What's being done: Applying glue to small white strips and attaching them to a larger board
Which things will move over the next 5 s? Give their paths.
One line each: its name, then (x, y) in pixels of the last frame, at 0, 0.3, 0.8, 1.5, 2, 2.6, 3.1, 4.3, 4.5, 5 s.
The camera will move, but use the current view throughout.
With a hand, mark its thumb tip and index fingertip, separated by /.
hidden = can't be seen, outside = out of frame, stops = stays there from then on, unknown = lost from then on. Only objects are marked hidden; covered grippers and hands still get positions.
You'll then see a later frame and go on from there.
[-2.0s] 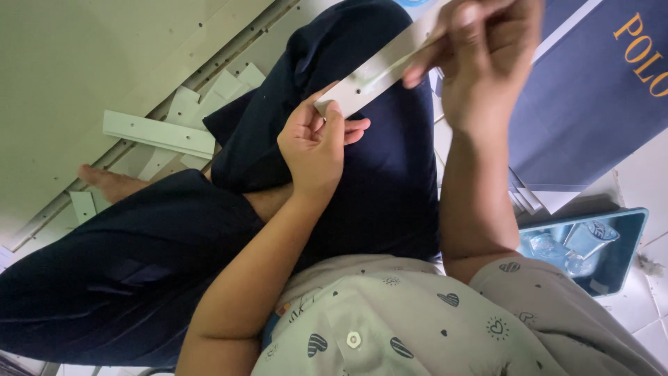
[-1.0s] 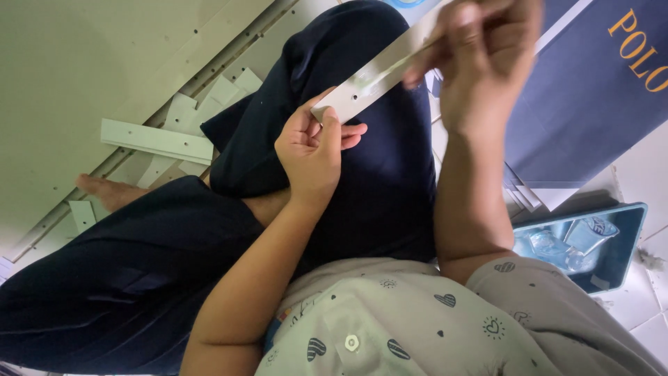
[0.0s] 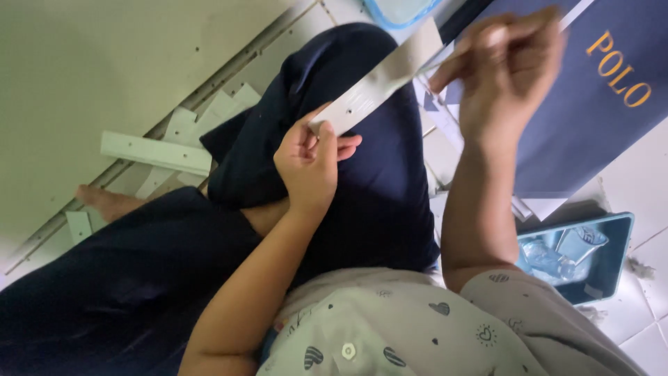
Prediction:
thin glue applicator stick: (444, 63) (423, 66) (423, 89) (419, 65) (417, 68) (412, 74) (415, 80) (394, 66) (409, 61) (407, 68)
right hand: (491, 29)/(498, 47) (471, 29)/(487, 46) (447, 82)/(449, 99) (461, 39)/(480, 51) (467, 28)/(474, 39) (456, 35)/(470, 47) (452, 41)/(465, 51) (429, 25)/(444, 39) (449, 21)/(461, 33) (448, 28)/(458, 42)

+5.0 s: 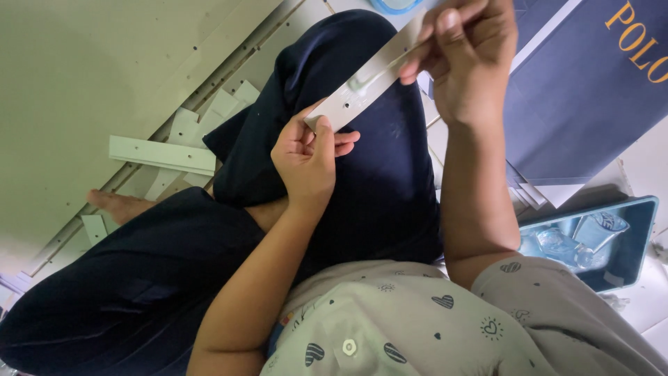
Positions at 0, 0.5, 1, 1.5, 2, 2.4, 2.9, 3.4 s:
thin glue applicator stick: (402, 56) (448, 47) (417, 63) (393, 59) (434, 40) (447, 34) (402, 67) (442, 41)
right hand: (444, 11)/(455, 25) (501, 2)/(504, 20) (450, 26)/(460, 41) (439, 13)/(443, 31) (473, 18)/(479, 25) (486, 18)/(480, 16) (437, 26)/(440, 45) (482, 27)/(487, 23)

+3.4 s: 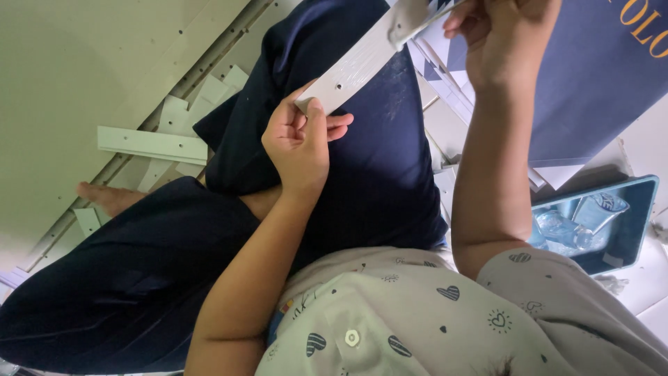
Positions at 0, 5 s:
left hand: (317, 104)/(322, 90) (125, 51)/(134, 54)

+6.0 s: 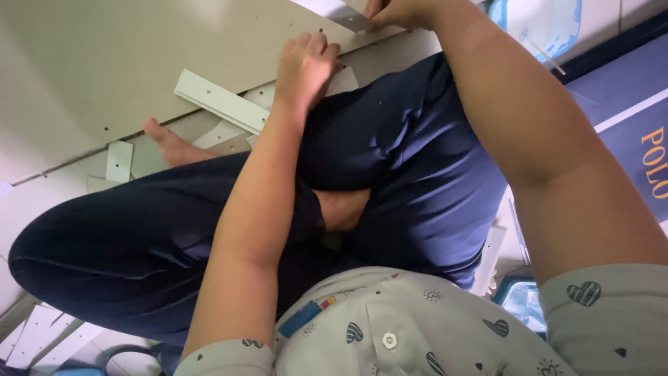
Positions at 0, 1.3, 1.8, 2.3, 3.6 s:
white cardboard strip with two holes: (332, 9) hidden hidden outside (328, 40)
large beige board: (136, 61) (146, 40) (151, 39) (151, 44) (150, 50)
left hand: (323, 51)/(327, 54) (345, 47)/(349, 51) (345, 45)/(345, 49) (346, 42)/(346, 45) (281, 48)/(267, 63)

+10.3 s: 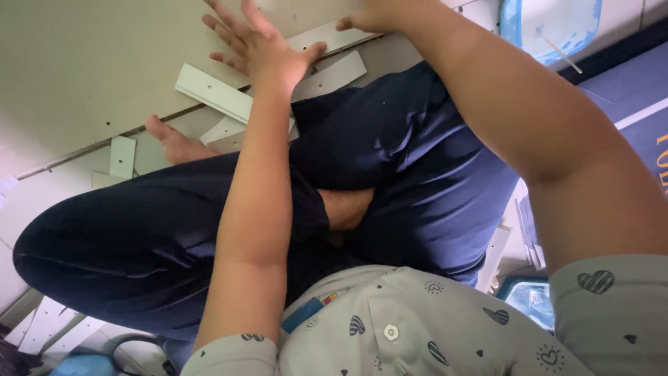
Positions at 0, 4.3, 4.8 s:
white cardboard strip with two holes: (326, 38) (323, 40) (324, 5)
large beige board: (141, 55) (127, 58) (112, 36)
left hand: (328, 46)/(245, 3) (274, 42)/(233, 13) outside

